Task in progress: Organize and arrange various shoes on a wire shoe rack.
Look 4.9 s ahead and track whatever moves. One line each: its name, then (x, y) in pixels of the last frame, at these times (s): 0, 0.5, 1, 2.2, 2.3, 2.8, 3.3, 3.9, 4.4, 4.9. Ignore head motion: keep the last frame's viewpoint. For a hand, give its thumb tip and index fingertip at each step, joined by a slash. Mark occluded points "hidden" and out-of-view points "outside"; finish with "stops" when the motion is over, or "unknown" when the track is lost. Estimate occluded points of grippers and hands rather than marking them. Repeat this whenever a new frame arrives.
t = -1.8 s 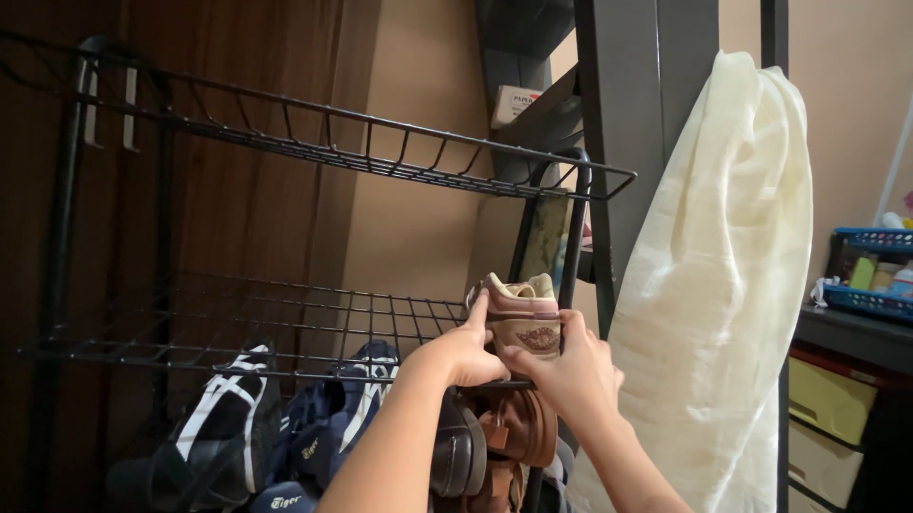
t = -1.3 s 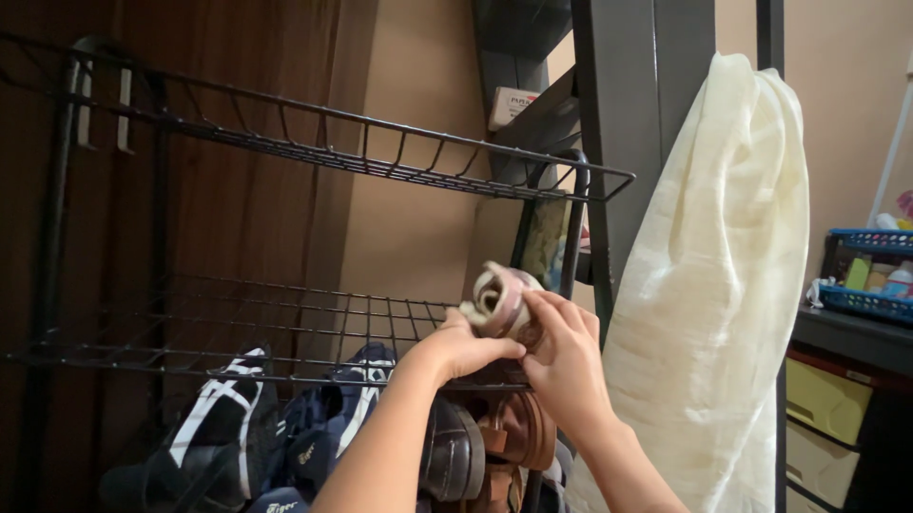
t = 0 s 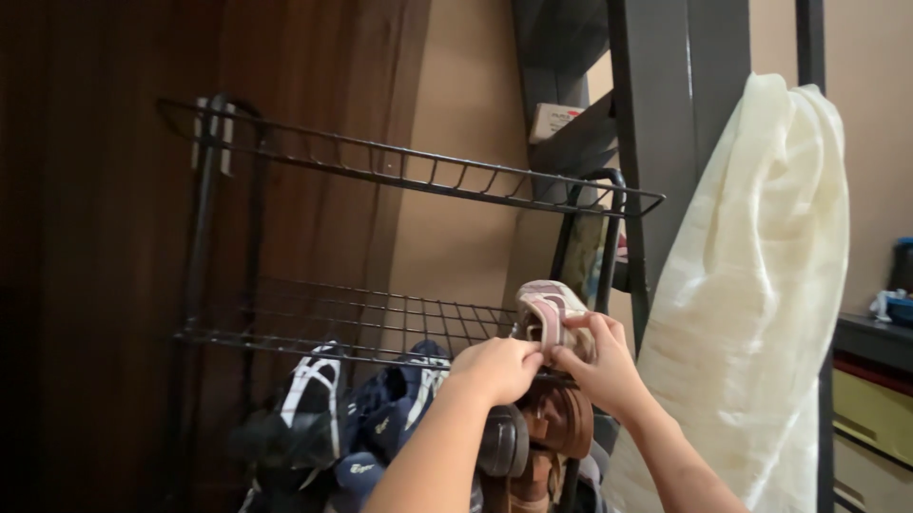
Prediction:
beige and pink sneaker: (553, 322) (608, 453) stops
left hand: (538, 359)/(541, 355) (375, 269)/(342, 259) outside unknown
right hand: (558, 350)/(570, 321) (404, 270)/(416, 261) outside/(19, 306) unknown

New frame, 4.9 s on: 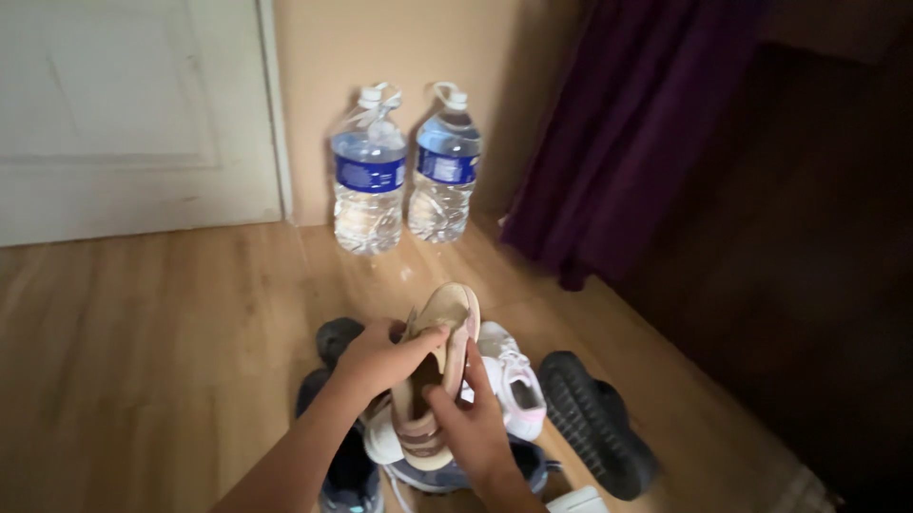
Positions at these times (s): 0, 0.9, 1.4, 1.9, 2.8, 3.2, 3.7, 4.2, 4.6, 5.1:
beige and pink sneaker: (434, 373) (906, 357) hidden hidden hidden hidden hidden hidden hidden hidden
left hand: (443, 332)/(416, 348) (763, 292)/(678, 281) outside unknown
right hand: (432, 392)/(466, 341) (733, 337)/(744, 296) outside unknown

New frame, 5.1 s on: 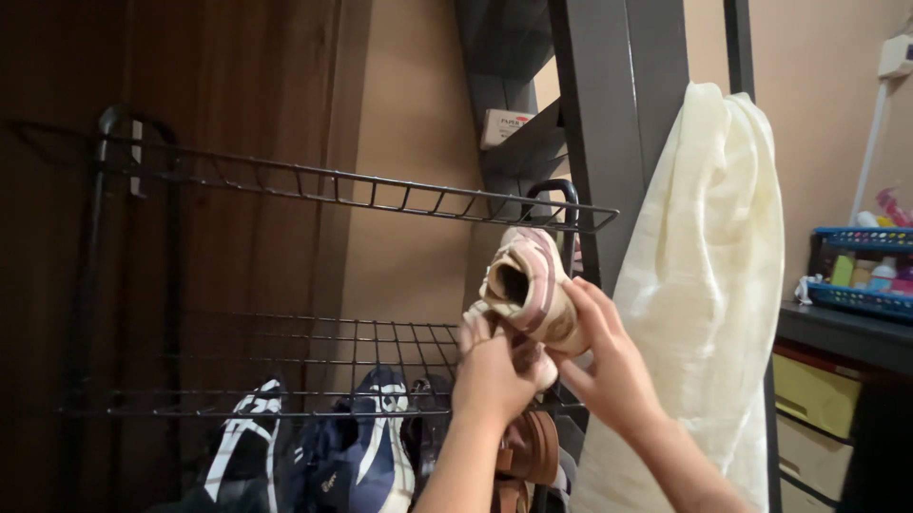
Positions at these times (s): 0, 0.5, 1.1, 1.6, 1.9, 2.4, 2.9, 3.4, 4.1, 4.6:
beige and pink sneaker: (516, 356) (522, 363) (527, 368) (532, 377) (533, 378) (542, 382) (524, 373) (516, 365) (500, 361) (502, 341)
left hand: (535, 355)/(501, 325) (503, 331)/(488, 352) (507, 339)/(483, 323) (516, 347)/(480, 318) (511, 347)/(464, 304) (530, 359)/(482, 317) (543, 377)/(482, 305) (534, 375)/(484, 317) (500, 350)/(451, 316) (503, 336)/(491, 311)
right hand: (552, 349)/(568, 280) (557, 352)/(566, 276) (565, 356)/(561, 285) (565, 355)/(557, 281) (575, 365)/(563, 290) (557, 365)/(564, 295) (537, 337)/(589, 286) (521, 321)/(574, 280) (515, 341)/(587, 313) (513, 339)/(574, 308)

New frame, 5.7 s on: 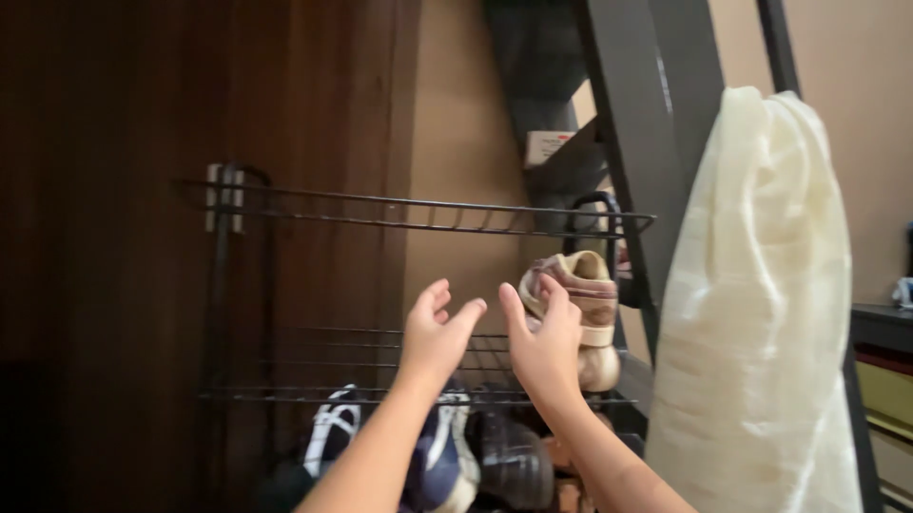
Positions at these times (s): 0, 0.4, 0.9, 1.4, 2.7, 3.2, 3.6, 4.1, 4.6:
left hand: (479, 304)/(442, 283) (298, 283)/(283, 257) outside outside outside outside outside outside outside
right hand: (504, 294)/(546, 277) (310, 297)/(346, 276) outside outside outside outside outside outside outside

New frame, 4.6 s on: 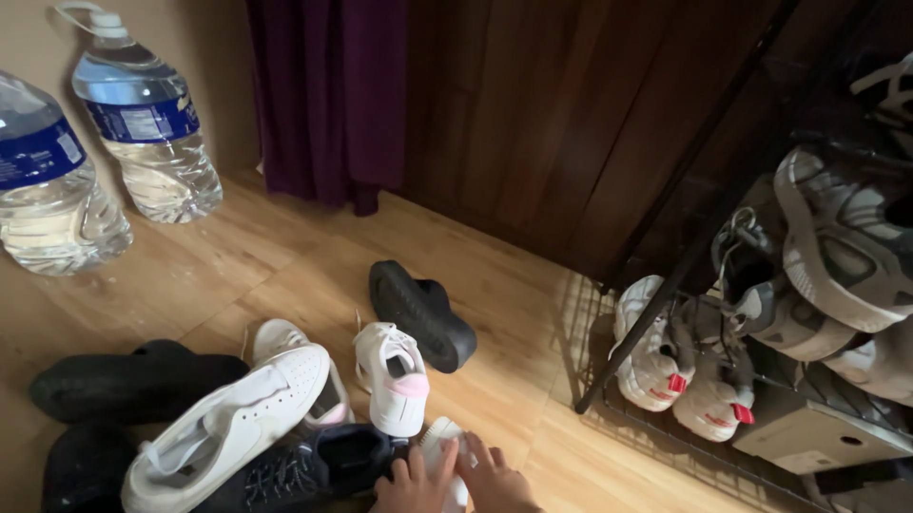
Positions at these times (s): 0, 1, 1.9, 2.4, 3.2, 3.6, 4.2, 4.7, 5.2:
plain white sneaker: (445, 459) (471, 473) (409, 462) stops
plain white sneaker: (228, 427) (201, 434) (246, 406) (278, 324) outside hidden hidden outside (615, 254)
left hand: (438, 459)/(449, 436) (297, 424)/(279, 387) (207, 394)/(192, 401) (219, 293)/(215, 317) outside unknown
right hand: (476, 479)/(449, 442) (470, 494)/(497, 436) (151, 473)/(253, 418) (249, 356)/(300, 312) unknown

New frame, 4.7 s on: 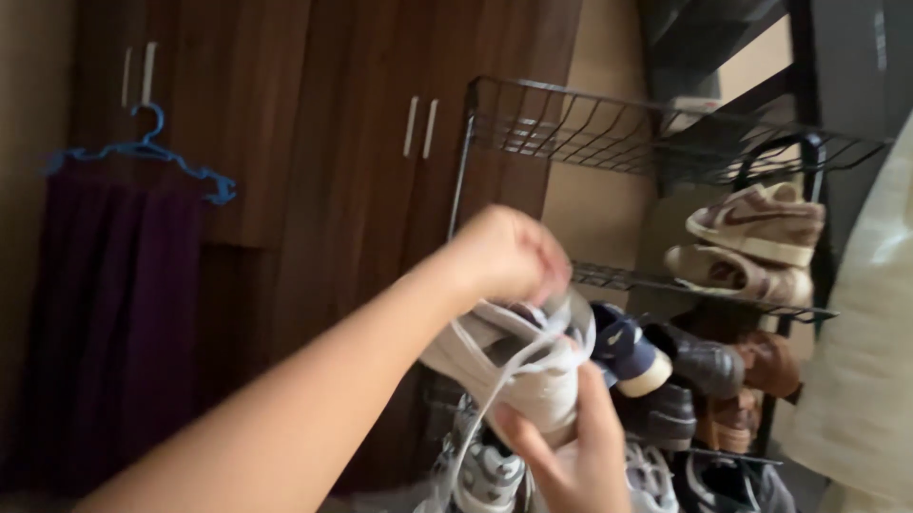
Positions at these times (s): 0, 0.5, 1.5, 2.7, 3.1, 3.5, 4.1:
plain white sneaker: (511, 359) outside outside outside outside outside outside
left hand: (542, 283)/(563, 280) outside outside outside outside outside outside
right hand: (502, 412)/(547, 338) outside/(448, 491) outside outside outside outside outside

